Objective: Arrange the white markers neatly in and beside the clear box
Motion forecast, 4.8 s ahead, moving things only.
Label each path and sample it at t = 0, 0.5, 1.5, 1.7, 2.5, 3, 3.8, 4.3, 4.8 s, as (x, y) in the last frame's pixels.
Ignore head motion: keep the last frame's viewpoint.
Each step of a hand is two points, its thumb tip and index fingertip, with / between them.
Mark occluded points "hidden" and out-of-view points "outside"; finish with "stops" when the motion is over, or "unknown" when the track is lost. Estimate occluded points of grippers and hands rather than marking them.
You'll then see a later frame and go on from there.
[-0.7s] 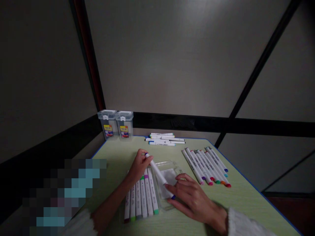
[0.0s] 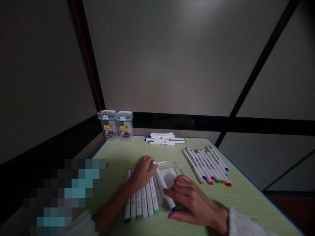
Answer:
white marker with dark blue ends: (164, 186) (163, 188) (162, 186) (162, 185) (161, 189) (161, 186) (168, 179) (195, 168) (196, 158)
right hand: (170, 220)/(162, 194) (169, 232)/(160, 199) (167, 228)/(159, 196) (168, 225)/(159, 194) (165, 212)/(159, 201) (167, 204)/(159, 198) (175, 188)/(166, 184) (192, 171)/(187, 165) (203, 164)/(195, 148)

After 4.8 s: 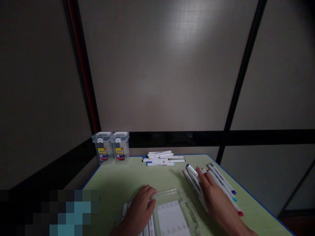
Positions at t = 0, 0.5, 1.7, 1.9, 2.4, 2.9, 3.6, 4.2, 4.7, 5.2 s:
white marker with dark blue ends: (200, 182) (209, 182) (211, 188) (212, 189) (215, 192) stops
left hand: (152, 201)/(158, 197) (153, 201)/(158, 197) (153, 201)/(159, 197) (153, 200)/(159, 196) (153, 200)/(158, 196) (153, 200)/(158, 196) (159, 168)/(162, 162) (167, 167)/(171, 163) (166, 168)/(169, 166) (165, 163)/(168, 166)
right hand: (209, 189)/(197, 169) (215, 184)/(205, 172) (209, 184)/(202, 178) (204, 187)/(198, 183) (193, 200)/(188, 203) (189, 214)/(183, 218) (183, 219)/(181, 221) (179, 221)/(179, 220) (179, 220)/(179, 220) (184, 220)/(179, 221)

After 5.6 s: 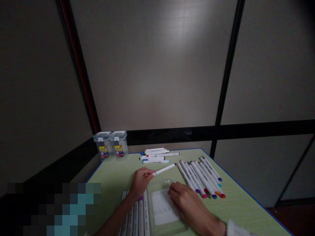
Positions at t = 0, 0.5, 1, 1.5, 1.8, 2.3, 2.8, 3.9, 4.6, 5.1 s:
white marker with black ends: (163, 170) (157, 182) (159, 192) stops
left hand: (154, 174)/(156, 174) (144, 187)/(148, 188) (149, 193)/(151, 194) (148, 188)/(150, 186) (148, 187)/(150, 184) (149, 188)/(150, 187) (148, 185)/(148, 185) (147, 183)/(146, 183) (144, 181)/(144, 183) (145, 181)/(145, 181)
right hand: (176, 198)/(172, 203) (181, 191)/(170, 180) (176, 194)/(168, 190) (175, 193)/(168, 191) (175, 193)/(168, 191) (175, 196)/(167, 193) (177, 200)/(166, 191) (171, 199)/(166, 197) (173, 197)/(174, 202) (174, 195)/(179, 209)

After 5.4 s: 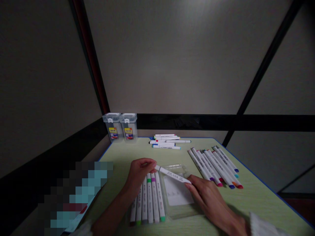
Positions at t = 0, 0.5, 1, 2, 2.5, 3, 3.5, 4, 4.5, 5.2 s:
white marker with black ends: (173, 175) (170, 179) (167, 188) (168, 191) stops
left hand: (157, 163)/(156, 164) (156, 164)/(156, 166) (156, 168)/(155, 164) (157, 172)/(163, 169) (155, 173)/(164, 170) (156, 174)/(166, 171) (154, 176)/(164, 168) (155, 176)/(166, 170) stops
right hand: (186, 184)/(190, 193) (183, 191)/(187, 199) (180, 215)/(172, 206) (174, 228)/(165, 210) (174, 225)/(165, 211) (176, 225)/(165, 209) (177, 224)/(166, 202) (178, 223)/(166, 204) (178, 224)/(165, 205) (180, 225)/(166, 209)

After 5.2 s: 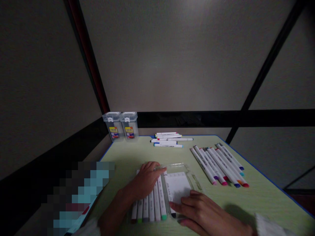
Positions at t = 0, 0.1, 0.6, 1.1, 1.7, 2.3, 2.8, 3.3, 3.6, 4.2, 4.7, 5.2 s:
white marker with black ends: (169, 193) (170, 193) (169, 193) (170, 181) stops
left hand: (158, 176)/(168, 169) (158, 176)/(168, 169) (158, 175)/(167, 171) (158, 176)/(167, 172) (156, 176)/(167, 172) (158, 170)/(165, 164) (161, 154)/(161, 151) (166, 154)/(164, 146) (167, 156)/(163, 146) (168, 155)/(162, 144) (167, 157)/(162, 144) (167, 156)/(163, 150)
right hand: (184, 225)/(169, 209) (184, 225)/(169, 208) (185, 225)/(172, 209) (184, 224)/(172, 209) (179, 226)/(171, 209) (183, 218)/(172, 201) (184, 208)/(175, 191) (183, 207)/(174, 191) (185, 206)/(175, 191) (185, 207)/(175, 190) (184, 206)/(176, 193) (184, 206)/(175, 193)

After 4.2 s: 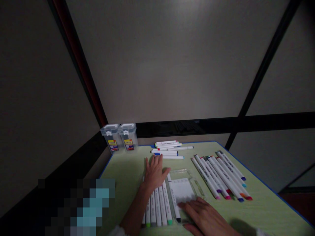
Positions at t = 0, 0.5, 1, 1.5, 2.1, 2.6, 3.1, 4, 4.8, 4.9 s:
white marker with light blue ends: (170, 157) (171, 158) (170, 161) (171, 165) (175, 170) (175, 169) (173, 167) (176, 170) (179, 181) (179, 181)
left hand: (169, 168)/(163, 155) (169, 169)/(163, 155) (169, 169)/(165, 161) (169, 169)/(164, 168) (169, 170)/(164, 169) (169, 170)/(164, 168) (170, 172)/(165, 169) (168, 172)/(167, 171) (170, 174)/(170, 178) (169, 171)/(168, 177)
right hand: (191, 227)/(180, 209) (190, 226)/(180, 211) (190, 226)/(180, 211) (188, 224)/(180, 214) (189, 226)/(181, 215) (189, 227)/(181, 215) (189, 226)/(180, 212) (194, 204)/(185, 197) (198, 194)/(188, 185) (197, 194)/(187, 185)

